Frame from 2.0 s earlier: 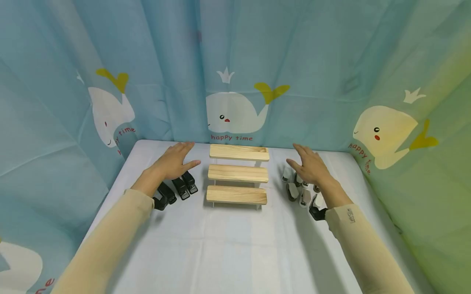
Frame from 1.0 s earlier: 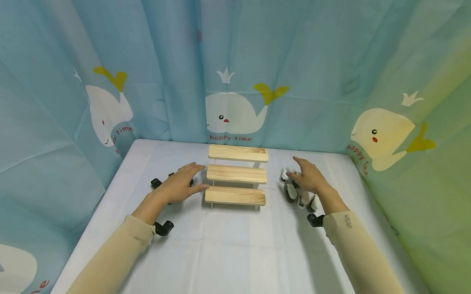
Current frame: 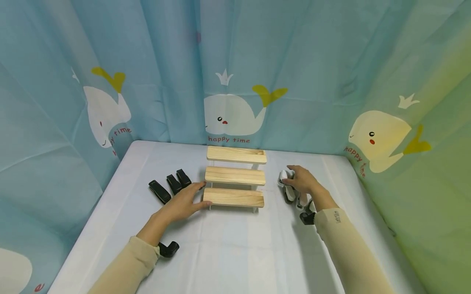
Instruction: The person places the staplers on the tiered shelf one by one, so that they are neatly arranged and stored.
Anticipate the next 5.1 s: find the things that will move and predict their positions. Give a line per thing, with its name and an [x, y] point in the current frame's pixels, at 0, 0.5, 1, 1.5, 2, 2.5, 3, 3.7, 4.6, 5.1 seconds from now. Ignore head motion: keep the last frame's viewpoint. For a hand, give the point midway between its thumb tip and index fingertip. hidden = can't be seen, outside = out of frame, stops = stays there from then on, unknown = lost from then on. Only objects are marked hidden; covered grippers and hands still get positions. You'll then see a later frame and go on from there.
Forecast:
white mini stapler: [283, 177] [283, 177] [283, 176] [283, 176] [283, 176] [282, 175] [282, 173] [279, 166] [277, 157] [273, 152]
right hand: [294, 173] [292, 175] [291, 175] [290, 175] [291, 176] [291, 176] [289, 173] [286, 167] [283, 158] [278, 154]

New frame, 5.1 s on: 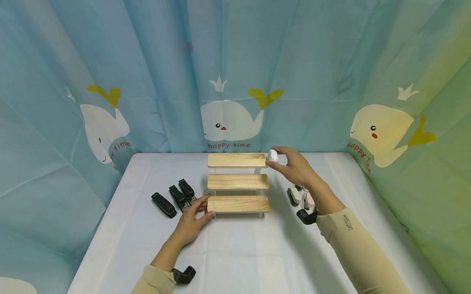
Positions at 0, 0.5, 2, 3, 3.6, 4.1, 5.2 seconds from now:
white mini stapler: [273, 155] [266, 153] [241, 153] [228, 154] [221, 154] [219, 155] [217, 155]
right hand: [279, 156] [271, 153] [246, 153] [232, 154] [225, 155] stops

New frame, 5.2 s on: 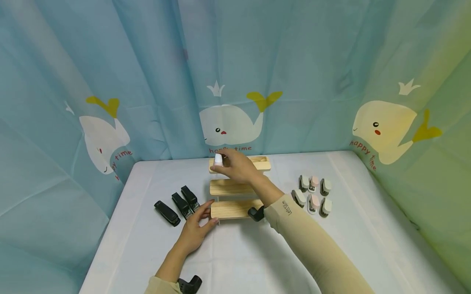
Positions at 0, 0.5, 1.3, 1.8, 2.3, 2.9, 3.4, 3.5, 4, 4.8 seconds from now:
right hand: [222, 160] [223, 161] [232, 159] [245, 160] [257, 160] [276, 162] [290, 171] [291, 172] [302, 186] [307, 195]

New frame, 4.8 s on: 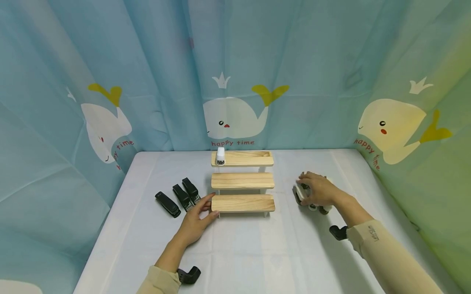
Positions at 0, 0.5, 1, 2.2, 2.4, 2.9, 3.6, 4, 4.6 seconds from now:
pale green mini stapler: [299, 194] [299, 194] [298, 194] [294, 189] [294, 188] [292, 183] [290, 175] [289, 170] [284, 166]
right hand: [309, 192] [307, 193] [305, 194] [302, 189] [301, 188] [299, 183] [297, 173] [295, 168] [291, 165]

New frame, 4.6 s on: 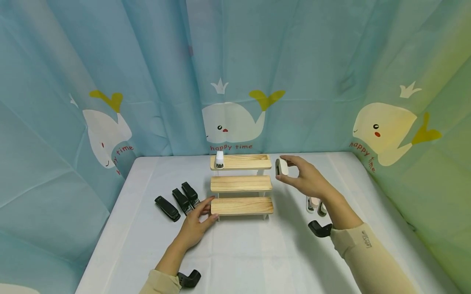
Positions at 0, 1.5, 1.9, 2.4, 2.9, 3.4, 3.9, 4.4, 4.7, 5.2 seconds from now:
pale green mini stapler: [281, 167] [262, 160] [255, 159] [248, 159] [240, 158] [237, 157] [235, 157] stops
right hand: [288, 167] [268, 160] [261, 159] [254, 158] [246, 158] [243, 157] [240, 157] stops

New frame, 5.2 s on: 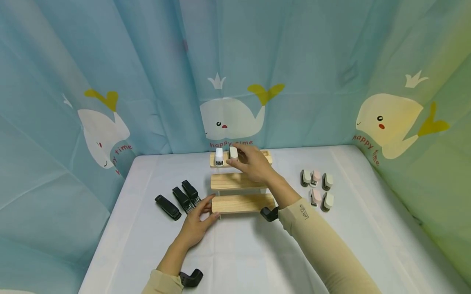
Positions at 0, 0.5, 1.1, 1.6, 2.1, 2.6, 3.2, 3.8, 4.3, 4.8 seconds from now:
right hand: [238, 152] [239, 152] [239, 152] [242, 153] [254, 154] [270, 155] [293, 163] [313, 174] [318, 184] [321, 191]

